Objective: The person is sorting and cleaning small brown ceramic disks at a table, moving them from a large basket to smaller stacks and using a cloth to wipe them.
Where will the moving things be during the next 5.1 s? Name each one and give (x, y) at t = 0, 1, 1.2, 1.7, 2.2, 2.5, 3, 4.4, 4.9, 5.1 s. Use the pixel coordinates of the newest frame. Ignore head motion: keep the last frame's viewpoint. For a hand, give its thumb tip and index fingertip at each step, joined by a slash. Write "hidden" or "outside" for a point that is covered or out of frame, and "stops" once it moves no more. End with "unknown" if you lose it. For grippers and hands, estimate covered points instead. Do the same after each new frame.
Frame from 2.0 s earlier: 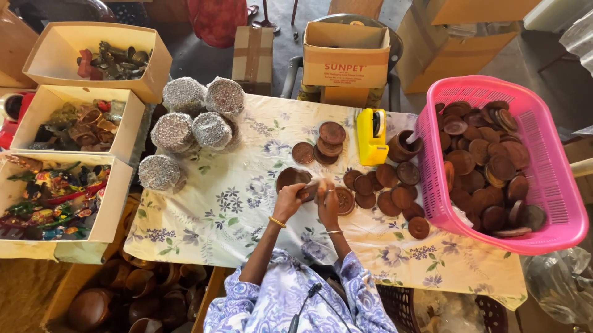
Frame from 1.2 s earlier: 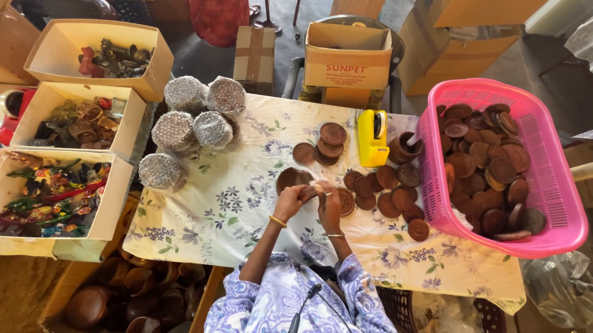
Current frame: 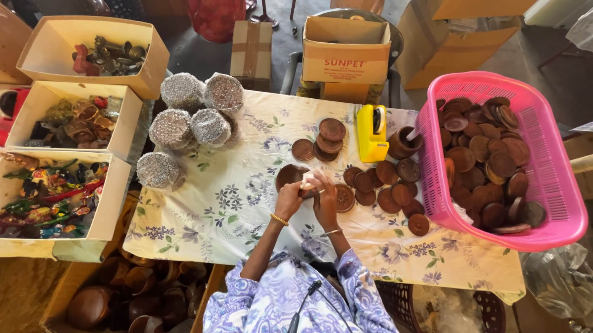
brown ceramic disk: (309, 190) (314, 179) (314, 185) (308, 193) (312, 179) (306, 177) (306, 176) (304, 188) stops
small white wiping cloth: (310, 180) (322, 192) (328, 190) (312, 180) (306, 180) (302, 177) (298, 182) (306, 187) (312, 188) (319, 187)
left hand: (304, 191)/(306, 185) (308, 182)/(306, 177) (311, 185)/(308, 181) (313, 192)/(311, 187) (296, 171)/(304, 174) (293, 171)/(302, 171) (288, 171)/(298, 172) (297, 174)/(283, 158) (290, 182)/(262, 145) (299, 174)/(280, 143)
right hand: (314, 186)/(311, 177) (324, 185)/(320, 181) (327, 183)/(326, 177) (314, 182)/(309, 174) (304, 189)/(305, 171) (302, 192)/(303, 172) (295, 196)/(297, 180) (308, 199)/(308, 186) (312, 197)/(315, 186) (317, 191)/(322, 180)

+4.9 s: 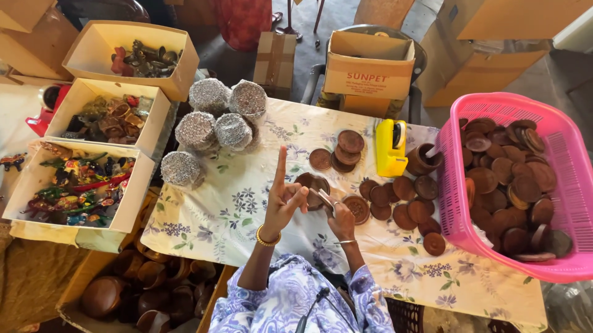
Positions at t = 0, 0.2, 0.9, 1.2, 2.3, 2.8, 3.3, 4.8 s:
brown ceramic disk: (322, 197) (317, 196) (314, 191) (315, 188) (314, 196) (312, 192) (318, 211) (320, 203)
small white wiping cloth: (325, 197) (332, 197) (314, 189) (320, 189) (321, 184) (323, 190) (326, 196) (324, 202)
left hand: (305, 188)/(280, 150) (314, 182)/(297, 151) (305, 176)/(330, 184) (305, 176)/(329, 184) (306, 179)/(325, 184) (303, 178)/(322, 183) (317, 187)/(331, 203) (318, 204)/(317, 200)
right hand: (325, 206)/(328, 196) (330, 201)/(336, 190) (307, 207)/(318, 182) (314, 203)/(322, 182) (319, 196)/(322, 179) (321, 197)/(325, 180) (331, 195)/(331, 186) (324, 208)/(325, 196)

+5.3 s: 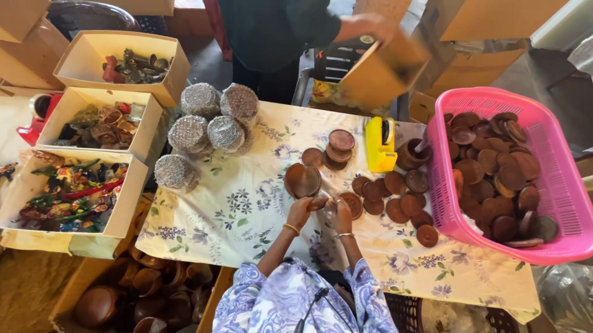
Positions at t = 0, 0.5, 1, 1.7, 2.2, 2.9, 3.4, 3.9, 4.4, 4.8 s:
small white wiping cloth: (331, 201) (330, 204) (330, 202) (317, 197) (317, 199) (320, 200) (319, 200) (316, 199) (315, 198) (327, 207)
right hand: (328, 201)/(331, 194) (330, 205)/(332, 197) (329, 204)/(330, 193) (323, 201)/(321, 194) (322, 205)/(316, 198) (323, 206)/(320, 198) (323, 206)/(319, 197) (321, 204)/(317, 196) (322, 205)/(316, 196) (329, 203)/(331, 198)

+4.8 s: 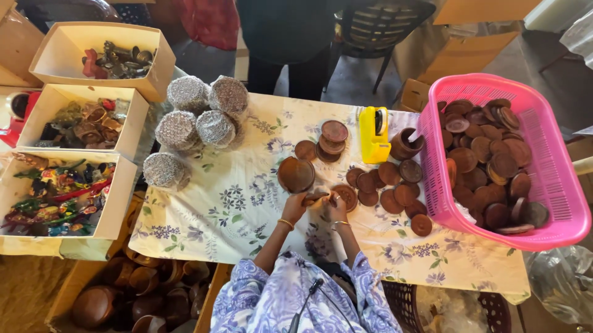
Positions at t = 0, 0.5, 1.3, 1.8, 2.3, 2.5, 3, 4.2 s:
brown ceramic disk: (314, 197) (313, 199) (311, 199) (311, 199) (308, 169) (317, 171) (314, 199) (310, 193)
small white wiping cloth: (322, 201) (320, 191) (318, 192) (312, 188) (339, 195) (326, 180) (312, 178) (321, 189)
left hand: (312, 201)/(310, 196) (314, 202)/(310, 199) (310, 202)/(307, 196) (311, 201)/(307, 198) (305, 171)/(307, 167) (309, 171)/(313, 173) (309, 178)/(307, 190) (306, 181)/(308, 185)
right hand: (323, 197)/(325, 191) (322, 197)/(323, 188) (321, 202)/(319, 190) (318, 193)/(318, 188) (332, 190)/(346, 178) (323, 186)/(333, 170) (316, 176)/(309, 171) (320, 181)/(316, 171)

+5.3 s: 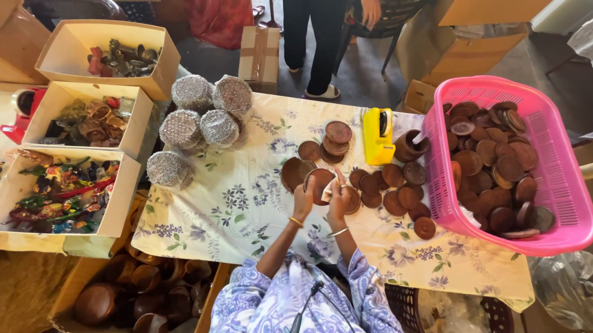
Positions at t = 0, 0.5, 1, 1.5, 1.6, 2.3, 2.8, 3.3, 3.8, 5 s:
brown ceramic disk: (320, 186) (313, 179) (317, 182) (314, 182) (313, 199) (313, 182) (310, 179) stops
small white wiping cloth: (329, 191) (320, 190) (325, 191) (322, 193) (329, 195) (313, 178) (318, 176) (313, 174) (328, 176) (309, 171)
left hand: (313, 178)/(316, 188) (304, 172)/(306, 182) (306, 175)/(308, 185) (305, 177)/(306, 188) (309, 183)/(310, 193) (295, 171)/(314, 169) (298, 170)/(316, 168) (299, 170)/(314, 171) (300, 170)/(317, 171) (299, 171)/(312, 171)
right hand: (334, 181)/(336, 168) (326, 181)/(330, 168) (329, 185)/(333, 171) (326, 186)/(329, 172) (327, 191)/(322, 180) (308, 189)/(314, 168) (315, 185)/(314, 169) (309, 192)/(306, 176) (326, 186)/(322, 178) (304, 192)/(305, 171)

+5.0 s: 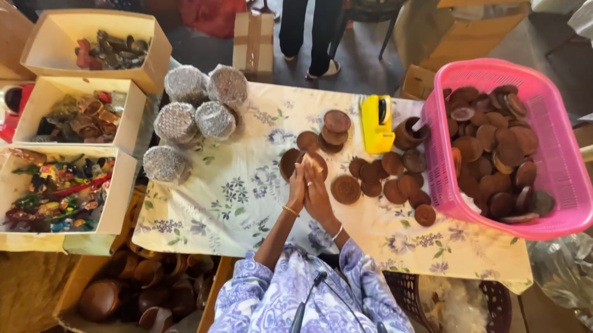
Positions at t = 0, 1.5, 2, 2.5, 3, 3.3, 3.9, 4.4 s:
brown ceramic disk: (314, 168) (308, 175) (304, 180) (299, 193) (308, 176) (301, 177) (306, 178) (308, 178)
small white wiping cloth: (309, 163) (318, 172) (308, 173) (304, 182) (314, 180) (306, 179) stops
left hand: (300, 163)/(312, 163) (292, 163)/(313, 164) (297, 170)/(307, 173) (292, 165)/(297, 182) (297, 161)/(302, 168) (289, 164)/(295, 160) (294, 161)/(319, 161) (301, 164)/(320, 161)
right hand: (305, 185)/(306, 163) (316, 175)/(318, 157) (310, 165)/(311, 156) (304, 176)/(304, 167) (321, 175)/(323, 168) (306, 188)/(310, 174) (314, 176)/(313, 158) (310, 175)/(314, 156)

